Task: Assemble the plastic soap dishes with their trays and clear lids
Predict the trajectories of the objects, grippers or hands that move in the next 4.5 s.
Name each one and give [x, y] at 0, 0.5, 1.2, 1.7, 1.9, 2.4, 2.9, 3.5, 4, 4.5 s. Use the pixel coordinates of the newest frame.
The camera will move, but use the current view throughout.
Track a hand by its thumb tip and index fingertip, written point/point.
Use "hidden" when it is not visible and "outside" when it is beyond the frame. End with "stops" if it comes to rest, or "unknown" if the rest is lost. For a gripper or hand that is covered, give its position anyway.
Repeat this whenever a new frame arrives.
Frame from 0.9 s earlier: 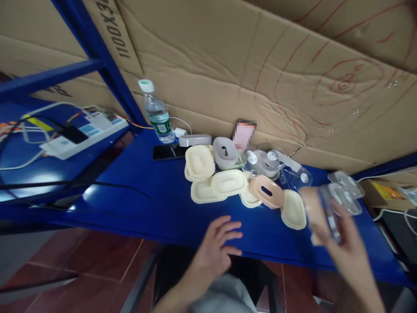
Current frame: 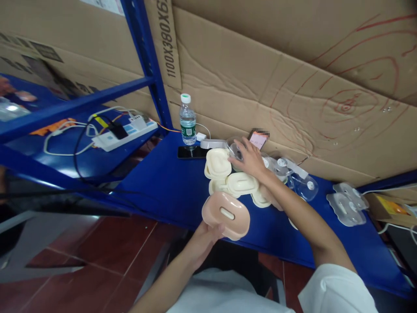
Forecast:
pink slotted soap dish with wavy rim: [226, 215] [226, 210] [272, 211] [250, 212] [250, 211] [247, 210] [246, 186] [245, 208] [199, 181] [206, 178]
cream plastic tray: [228, 234] [228, 225] [246, 199] [218, 149] [220, 152] stops
left hand: [225, 223]/[225, 200] [229, 217]/[232, 199] [245, 202]/[246, 195] [218, 150]/[207, 137] [216, 153]/[209, 141] [203, 184]/[201, 170] [225, 218]/[233, 208] [234, 221]/[241, 217] [192, 197]/[200, 183] [201, 202]/[204, 184]
right hand: [229, 157]/[237, 141] [233, 241]/[227, 212] [278, 232]/[272, 221] [255, 236]/[253, 222] [254, 233]/[251, 220] [257, 232]/[250, 219] [262, 215]/[256, 201] [299, 232]/[301, 221] [316, 236]/[310, 220] [335, 213]/[347, 213]

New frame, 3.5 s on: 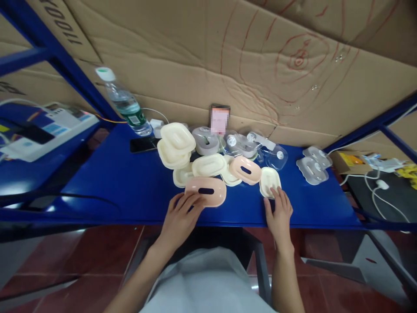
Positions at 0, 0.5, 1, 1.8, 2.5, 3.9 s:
pink slotted soap dish with wavy rim: [206, 191] [149, 171] [156, 164] [143, 165] stops
gray slotted soap dish: [312, 171] [312, 171] [309, 176] [216, 205] [178, 215] [207, 165]
cream plastic tray: hidden hidden hidden [203, 211] [164, 232] [138, 170]
clear plastic lid with sticker: [313, 169] [313, 169] [311, 174] [225, 207] [211, 194] [211, 194]
left hand: [199, 206]/[206, 201] [148, 193]/[149, 177] [159, 196]/[151, 176] [229, 219]/[212, 185] unknown
right hand: [267, 200]/[270, 190] [284, 200]/[278, 187] [301, 176]/[311, 173] [227, 223]/[232, 203] [187, 244]/[185, 218] [223, 179]/[206, 173]

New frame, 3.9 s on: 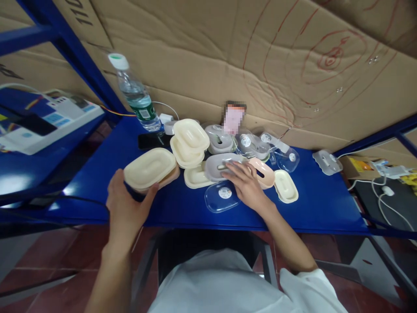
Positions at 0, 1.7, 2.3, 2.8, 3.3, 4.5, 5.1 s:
gray slotted soap dish: [328, 163] [320, 177] [310, 197] [279, 208] [185, 208] [185, 194] [216, 145]
cream plastic tray: [150, 169] [152, 145] [151, 145] [147, 145] stops
cream plastic tray: hidden hidden hidden [267, 209] [175, 225] [178, 211] [188, 207]
clear plastic lid with sticker: [329, 160] [321, 174] [311, 194] [289, 208] [217, 183] [213, 130] [213, 130]
left hand: [157, 185]/[121, 170] [155, 156]/[145, 148] [150, 159]/[136, 146] [191, 228]/[175, 179] [176, 229]/[164, 182] [179, 209]/[165, 175] [178, 216]/[175, 179]
right hand: [237, 181]/[221, 175] [317, 181]/[326, 175] [302, 204]/[320, 194] [278, 233]/[302, 211] [220, 214]/[223, 171] [195, 208]/[187, 197] [221, 155]/[217, 144]

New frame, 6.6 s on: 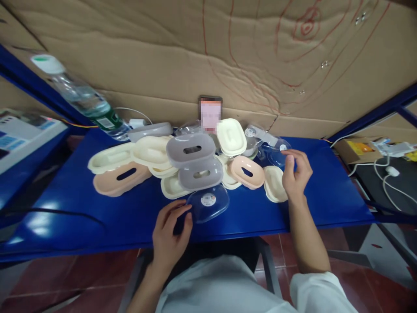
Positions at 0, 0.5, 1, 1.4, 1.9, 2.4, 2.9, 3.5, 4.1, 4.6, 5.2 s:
pink slotted soap dish: [247, 172] [249, 181] [252, 194] [249, 193] [249, 197] [242, 206] [258, 213] [236, 213] [231, 213] [231, 210] [226, 210]
cream plastic tray: [275, 183] [275, 183] [275, 183] [280, 192] [303, 201] [265, 222] [267, 233] [230, 229] hidden hidden hidden
clear plastic lid with sticker: [207, 203] [214, 218] [188, 214] [184, 217] [187, 214] [187, 214] [187, 214] [185, 214] [230, 209] [232, 210] [227, 210]
left hand: [189, 214]/[192, 208] [207, 235]/[209, 223] [181, 230]/[182, 216] [201, 250]/[206, 234] [243, 215]/[250, 212] [243, 227]/[245, 222] [250, 237]/[256, 226] [185, 239]/[192, 225] [226, 231]/[236, 218] [222, 228]/[235, 222] [212, 232]/[231, 223]
right hand: [289, 158]/[279, 155] [252, 198]/[247, 186] [255, 217]/[253, 206] [278, 205]/[279, 191] [302, 222]/[297, 212] [270, 234]/[276, 218] [271, 231]/[272, 212] [249, 232]/[246, 213] [239, 232]/[242, 207] [246, 227]/[246, 212] [240, 228]/[236, 211]

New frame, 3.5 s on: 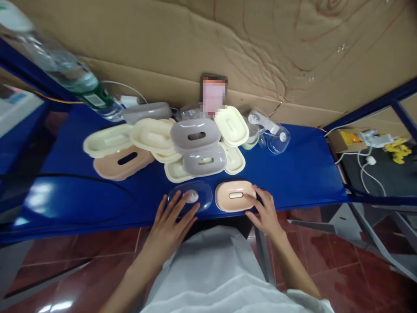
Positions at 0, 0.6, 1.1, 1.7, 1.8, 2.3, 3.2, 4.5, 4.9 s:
pink slotted soap dish: [236, 196] [232, 196] [233, 194] [228, 195] [227, 195] [281, 168] stops
gray slotted soap dish: [205, 161] [205, 161] [205, 161] [205, 161] [205, 161] [205, 161] [229, 193] [244, 186] [245, 186]
gray slotted soap dish: [195, 136] [195, 136] [195, 136] [195, 136] [195, 136] [195, 136] [195, 136] [147, 187] [131, 191]
clear plastic lid with sticker: [191, 197] [233, 193] [234, 195] [229, 195] [229, 195] [283, 166] stops
left hand: [192, 218]/[198, 207] [228, 211]/[238, 201] [225, 209]/[237, 204] [217, 212]/[233, 205] [218, 211]/[233, 205] [196, 202]/[201, 195] [166, 161]/[165, 138] [148, 209]/[144, 201] [143, 212]/[130, 199]
right hand: [247, 211]/[246, 196] [239, 212]/[244, 191] [244, 208]/[247, 195] [239, 208]/[237, 195] [240, 208]/[236, 197] [281, 186]/[298, 172] [232, 209]/[225, 206] [233, 201]/[228, 190] [198, 198]/[190, 184]

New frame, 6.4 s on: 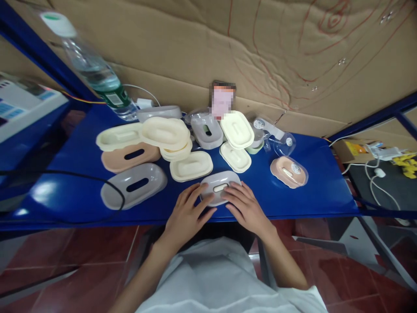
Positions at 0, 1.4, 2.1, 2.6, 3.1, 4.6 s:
gray slotted soap dish: [220, 188] [212, 191] [221, 195] [217, 192] [260, 188] [310, 173]
cream plastic tray: [235, 156] [235, 156] [235, 156] [235, 156] [235, 156] [238, 167]
clear plastic lid with sticker: [199, 117] [204, 128] [221, 193] [218, 190] [261, 185] [312, 171]
left hand: [212, 208]/[214, 197] [209, 206]/[210, 189] [212, 209]/[210, 182] [210, 207]/[210, 184] [209, 205]/[207, 180] [196, 194]/[201, 182]
right hand: [230, 205]/[221, 197] [220, 157]/[219, 139] [229, 211]/[222, 198] [228, 209]/[219, 195] [259, 201]/[266, 184] [240, 182]/[239, 177]

